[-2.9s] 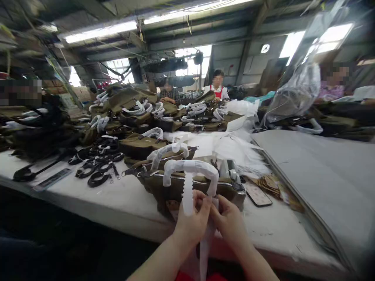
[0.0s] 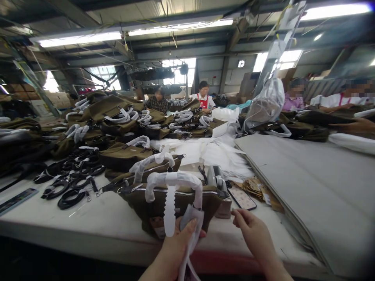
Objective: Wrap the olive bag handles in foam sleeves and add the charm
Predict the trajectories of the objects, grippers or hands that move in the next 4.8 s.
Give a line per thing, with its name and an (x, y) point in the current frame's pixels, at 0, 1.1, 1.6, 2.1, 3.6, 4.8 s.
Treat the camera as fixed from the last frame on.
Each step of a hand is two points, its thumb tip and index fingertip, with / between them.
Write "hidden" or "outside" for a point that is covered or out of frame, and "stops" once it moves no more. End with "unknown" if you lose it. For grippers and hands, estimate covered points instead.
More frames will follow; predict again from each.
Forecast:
white foam sleeve: (190, 237) (188, 241) (191, 238) (192, 256) (180, 246) (183, 245)
left hand: (196, 215)/(197, 223) (187, 209)/(203, 235) (189, 209)/(203, 225) unknown
right hand: (233, 211)/(232, 218) (199, 214)/(204, 233) (203, 225)/(198, 223) (199, 249)/(198, 247) (185, 227)/(182, 241) (194, 241)/(194, 244)

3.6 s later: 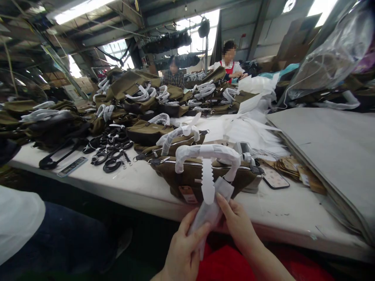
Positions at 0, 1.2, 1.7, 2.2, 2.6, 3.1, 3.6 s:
right hand: (216, 196)/(211, 207) (226, 208)/(225, 211) (263, 171)/(257, 177) (253, 208)/(254, 218) (214, 231)/(214, 236) (214, 230)/(208, 229) unknown

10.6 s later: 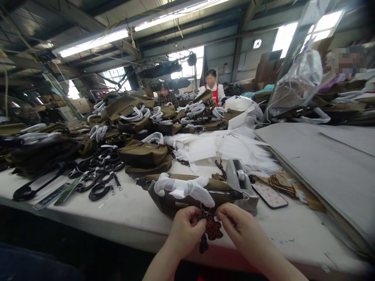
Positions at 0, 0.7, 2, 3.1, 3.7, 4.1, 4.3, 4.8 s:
brown flower charm on ring: (213, 227) (215, 227) (211, 228) hidden (203, 216) (206, 216) (214, 218) (201, 213)
dark knotted cord charm: (203, 240) (207, 242) (206, 239) (201, 228) (198, 221) (196, 219) stops
left hand: (203, 221)/(205, 224) (205, 222)/(206, 225) (204, 222)/(205, 226) (198, 215)/(197, 235) (199, 218)/(199, 211) (202, 217)/(198, 209) (206, 215)/(201, 208) (201, 218)/(209, 230)
right hand: (219, 213)/(220, 223) (218, 212)/(218, 221) (208, 214)/(210, 226) (212, 223)/(202, 215) (217, 215)/(215, 226) (226, 220)/(234, 236) (228, 221)/(238, 233) (223, 230)/(234, 247)

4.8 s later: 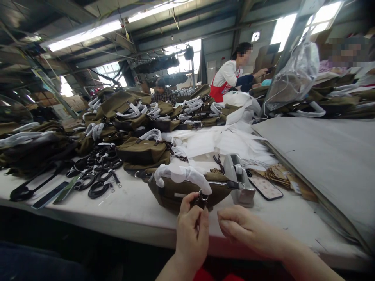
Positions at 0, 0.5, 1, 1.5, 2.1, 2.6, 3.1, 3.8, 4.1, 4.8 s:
brown flower charm on ring: (200, 206) (201, 207) (201, 208) (202, 208) (205, 210) (208, 216) (207, 218) (206, 217) (206, 217) (208, 213)
left hand: (200, 211)/(208, 222) (199, 208)/(203, 212) (204, 209)/(193, 198) (207, 210)/(205, 205) (207, 211)/(204, 205) (207, 209)/(207, 210) (209, 211)/(208, 216) (206, 209)/(207, 206) (206, 209)/(207, 209) (209, 209)/(208, 206)
right hand: (221, 221)/(232, 236) (213, 211)/(209, 217) (216, 202)/(213, 207) (216, 202)/(214, 208) (213, 200)/(211, 207) (210, 205)/(208, 209) (209, 202)/(207, 210) (209, 200)/(206, 205) (210, 201)/(206, 205) (210, 198)/(206, 202)

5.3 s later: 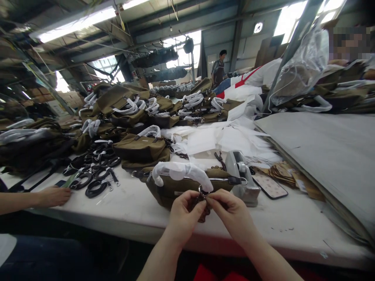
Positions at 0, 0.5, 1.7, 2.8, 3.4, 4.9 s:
brown flower charm on ring: (203, 211) (204, 215) (225, 209) (228, 205) (206, 211) hidden
dark knotted cord charm: (197, 206) (195, 205) (211, 217) hidden (203, 224) (216, 232)
left hand: (207, 200)/(204, 199) (215, 205)/(204, 203) (209, 205)/(211, 200) (204, 209)/(210, 209) (195, 207)/(202, 214) (201, 200)/(206, 205)
right hand: (209, 198)/(206, 204) (209, 198)/(207, 209) (211, 196)/(220, 210) (214, 205)/(221, 216) (213, 212)/(211, 220) (217, 201)/(214, 203)

